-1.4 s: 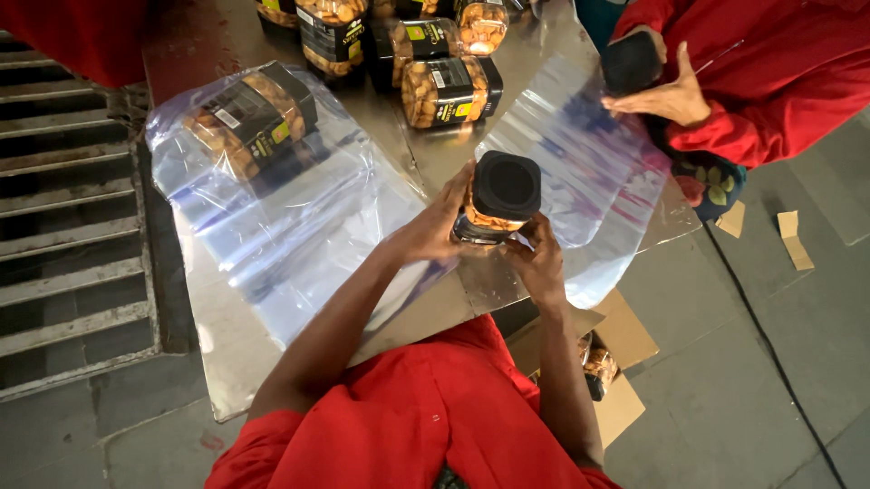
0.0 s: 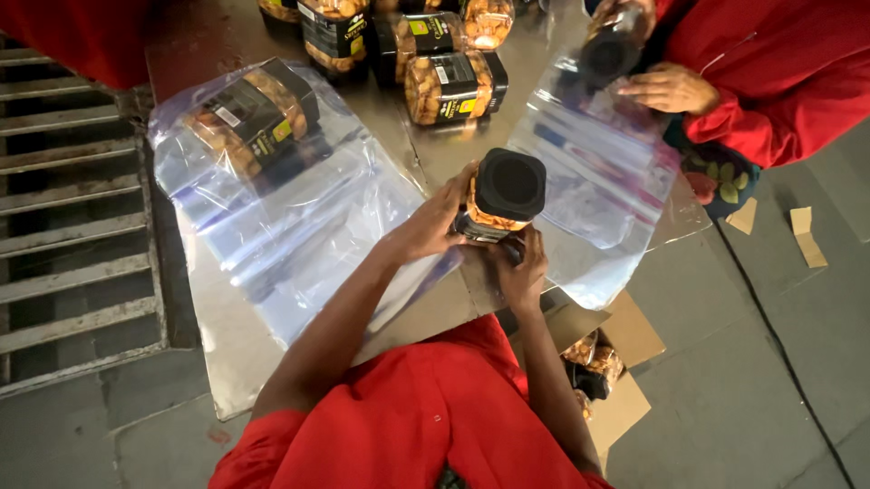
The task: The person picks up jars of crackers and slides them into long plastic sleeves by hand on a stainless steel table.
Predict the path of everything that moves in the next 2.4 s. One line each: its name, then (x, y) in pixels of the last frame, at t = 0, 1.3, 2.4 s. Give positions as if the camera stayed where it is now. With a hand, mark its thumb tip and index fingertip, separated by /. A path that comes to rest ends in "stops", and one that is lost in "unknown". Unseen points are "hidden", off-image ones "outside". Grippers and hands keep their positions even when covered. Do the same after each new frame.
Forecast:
cracker jar with black lid: (499, 200) (496, 206) (504, 239)
left hand: (468, 244)/(470, 159) (473, 256)/(467, 164) (373, 328)/(373, 296)
right hand: (491, 245)/(518, 218) (499, 254)/(526, 196) (533, 237)/(512, 222)

